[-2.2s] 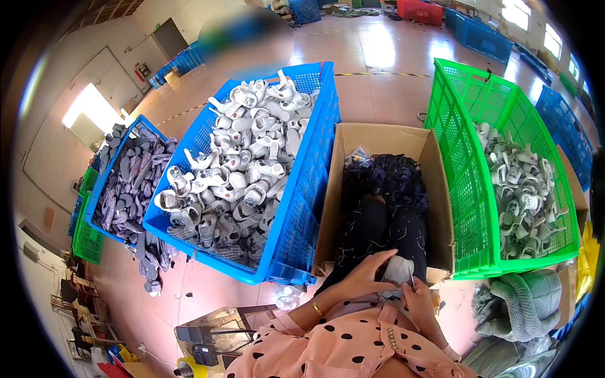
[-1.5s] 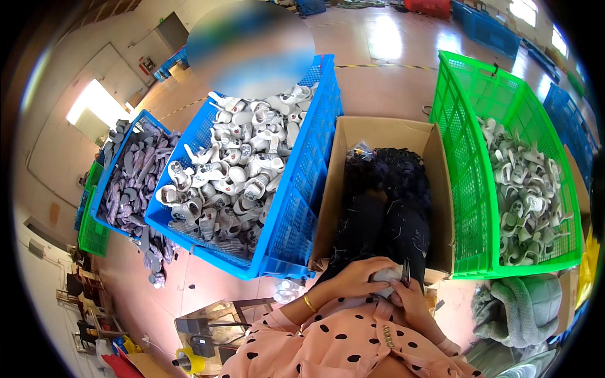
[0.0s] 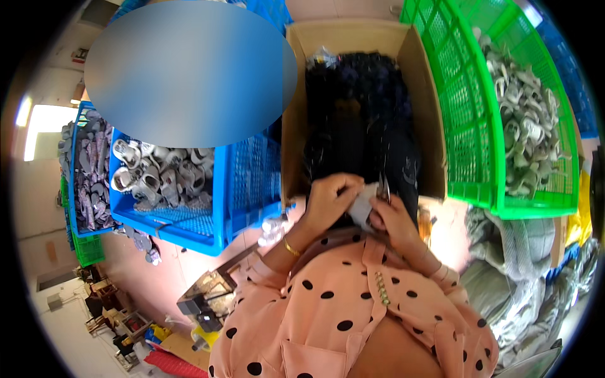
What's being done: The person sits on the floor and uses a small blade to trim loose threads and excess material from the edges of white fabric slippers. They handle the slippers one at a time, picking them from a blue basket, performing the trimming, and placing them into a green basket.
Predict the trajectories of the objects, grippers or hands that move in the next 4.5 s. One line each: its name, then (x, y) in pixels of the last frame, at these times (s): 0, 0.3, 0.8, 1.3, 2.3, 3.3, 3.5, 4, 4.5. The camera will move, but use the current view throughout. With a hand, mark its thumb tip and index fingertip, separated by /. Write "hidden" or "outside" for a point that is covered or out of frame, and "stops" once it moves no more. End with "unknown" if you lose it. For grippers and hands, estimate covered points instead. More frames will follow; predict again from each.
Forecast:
white fabric slipper with strap: (365, 208) (360, 207) (367, 213) (368, 211) (362, 212) (360, 214) (361, 214) (373, 212) (378, 220)
small metal thread snips: (384, 189) (384, 196) (392, 212) (388, 204) (385, 203) (370, 202) (368, 200) (390, 191) (403, 202)
left hand: (358, 187)/(358, 187) (337, 175)/(343, 182) (360, 229)/(363, 191) (365, 224)/(367, 188) (355, 195)/(355, 192) (352, 199)/(349, 196) (351, 198)/(348, 196) (369, 225)/(376, 185) (365, 216)/(367, 205)
right hand: (373, 200)/(373, 208) (371, 205)/(369, 211) (381, 217)/(381, 221) (382, 213)/(403, 209) (381, 211)/(402, 210) (370, 210)/(388, 206) (369, 207)/(388, 205) (376, 208)/(384, 181) (387, 212)/(392, 193)

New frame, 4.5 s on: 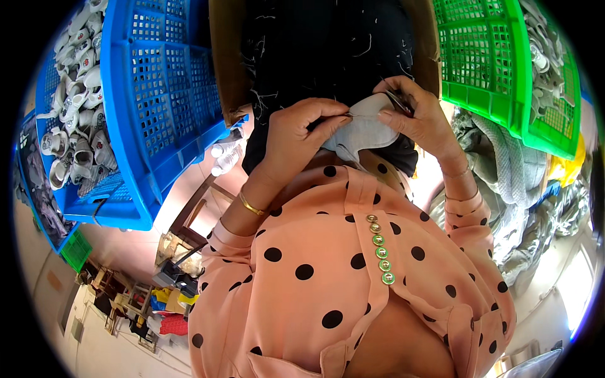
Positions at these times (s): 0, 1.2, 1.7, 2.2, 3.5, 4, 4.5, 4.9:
white fabric slipper with strap: (363, 128) (357, 125) (358, 123) (351, 123) (369, 141) (363, 150) (355, 141) (349, 139)
small metal thread snips: (398, 101) (388, 98) (380, 105) (374, 100) (397, 117) (377, 120) (370, 89) (399, 102)
left hand: (342, 123)/(344, 107) (336, 120)/(336, 112) (332, 111)/(329, 113) (321, 132)/(323, 120) (360, 101)/(347, 126) (360, 105)/(348, 130) (318, 158)/(328, 126) (330, 137)/(332, 124)
right hand: (376, 117)/(380, 89) (367, 113)/(375, 86) (365, 118)/(373, 88) (364, 116)/(375, 89) (391, 128)/(404, 114) (377, 133)/(407, 122) (363, 100)/(393, 98) (374, 114)/(382, 87)

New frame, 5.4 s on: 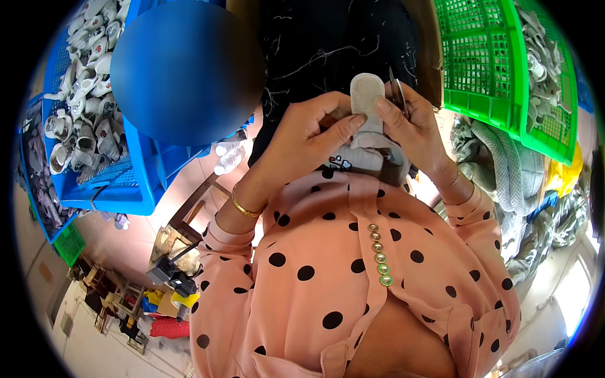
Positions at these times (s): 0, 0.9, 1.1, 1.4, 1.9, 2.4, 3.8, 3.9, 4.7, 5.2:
white fabric slipper with strap: (366, 142) (373, 136) (377, 136) (369, 132) (375, 122) (377, 123) (375, 126) (376, 127) (380, 131) (373, 128)
small metal thread snips: (397, 94) (390, 97) (394, 104) (393, 75) (388, 82) (420, 70) (428, 60) (414, 87) (401, 95) (407, 85)
left hand: (360, 115)/(360, 120) (367, 116)/(374, 106) (369, 122)/(376, 110) (367, 113)/(366, 111) (367, 91)/(366, 79) (359, 82)/(363, 69) (374, 101)/(378, 93) (375, 100)/(379, 92) (382, 113)/(384, 98) (373, 98)/(376, 93)
right hand: (370, 104)/(370, 106) (385, 110)/(419, 106) (388, 111)/(421, 108) (388, 87)/(399, 83) (381, 94)/(391, 86) (402, 72)/(403, 90) (417, 76)/(434, 87) (406, 95)/(437, 99) (398, 105)/(430, 109) (388, 94)/(398, 86)

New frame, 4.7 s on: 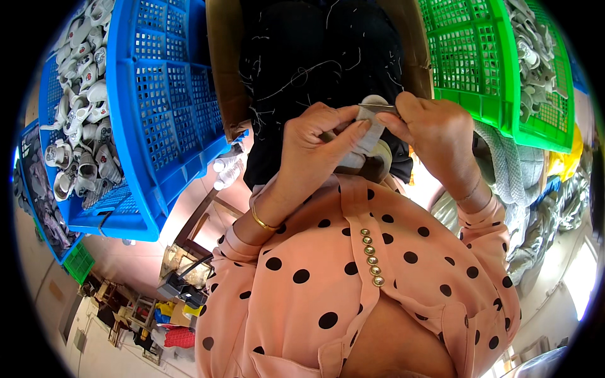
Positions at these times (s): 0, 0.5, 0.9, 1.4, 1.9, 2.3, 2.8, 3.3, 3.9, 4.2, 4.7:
white fabric slipper with strap: (363, 147) (355, 145) (349, 146) (350, 149) (349, 148) (352, 148) (361, 148) (363, 149) (356, 150) (352, 150) (342, 156)
small metal thread snips: (383, 109) (388, 97) (383, 116) (377, 114) (387, 92) (406, 65) (405, 105) (407, 122) (415, 118) (427, 108) (406, 114)
left hand: (364, 129)/(365, 113) (352, 116)/(356, 109) (341, 105)/(344, 107) (342, 108)/(345, 112) (338, 109)/(343, 114) (344, 119)/(348, 115) (353, 129)/(356, 117) (356, 124)/(359, 115) (355, 117)/(357, 101) (366, 136)/(365, 125) (358, 140)/(362, 126)
right hand: (380, 119)/(413, 119) (369, 109)/(379, 98) (376, 129)/(410, 122) (377, 126)/(410, 121) (373, 117)/(394, 102) (383, 89)/(400, 71) (371, 116)/(374, 104) (380, 129)/(372, 104) (387, 123)/(380, 113) (399, 120)/(397, 97) (405, 131)/(432, 117)

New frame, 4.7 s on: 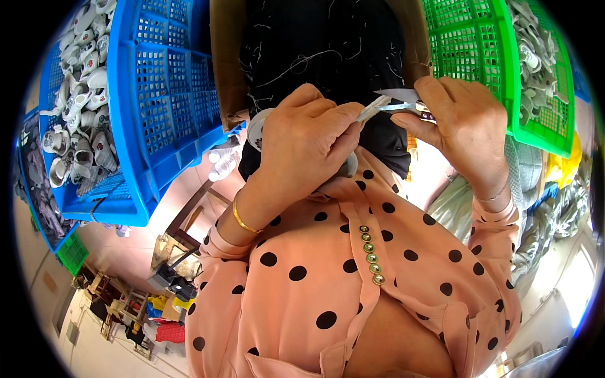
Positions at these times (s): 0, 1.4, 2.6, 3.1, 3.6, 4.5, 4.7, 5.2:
white fabric slipper with strap: (338, 142) (349, 113) (347, 126) (352, 124) (333, 126) (328, 141) (333, 132) (331, 129)
small metal thread snips: (405, 101) (402, 82) (377, 80) (381, 82) (368, 109) (333, 115) (373, 77) (353, 92)
left hand: (355, 126)/(359, 112) (358, 105)/(351, 75) (333, 85)/(341, 88) (332, 91)/(342, 90) (325, 105)/(325, 85) (318, 111)/(317, 122) (305, 88)/(305, 112) (302, 75)/(313, 86)
right hand: (403, 118)/(431, 104) (370, 91)/(384, 76) (363, 97)/(416, 99) (371, 94)/(414, 91) (349, 120)/(354, 114) (340, 119)/(351, 110) (363, 95)/(389, 77) (352, 108)/(394, 100)

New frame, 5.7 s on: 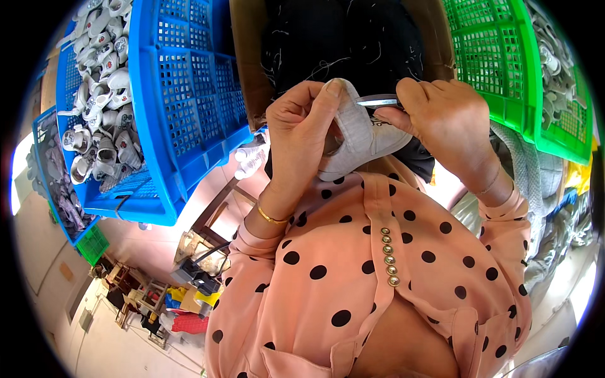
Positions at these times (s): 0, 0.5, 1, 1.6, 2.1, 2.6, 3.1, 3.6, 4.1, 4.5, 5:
white fabric slipper with strap: (359, 136) (360, 138) (359, 138) (358, 137) (358, 137) (360, 137) (360, 138) (357, 141) (356, 134) (352, 133) (357, 120)
small metal thread snips: (380, 101) (381, 100) (385, 104) (386, 105) (385, 107) (387, 106) (385, 107) (370, 109) (425, 50) (363, 85) (357, 47)
right hand: (384, 114)/(420, 110) (379, 112)/(414, 107) (390, 116)/(422, 110) (392, 117)/(424, 112) (385, 121)/(421, 111) (391, 120)/(424, 112) (390, 119)/(424, 116) (366, 124)/(380, 99) (398, 49)/(413, 44) (360, 95)/(369, 87) (350, 59)/(365, 72)

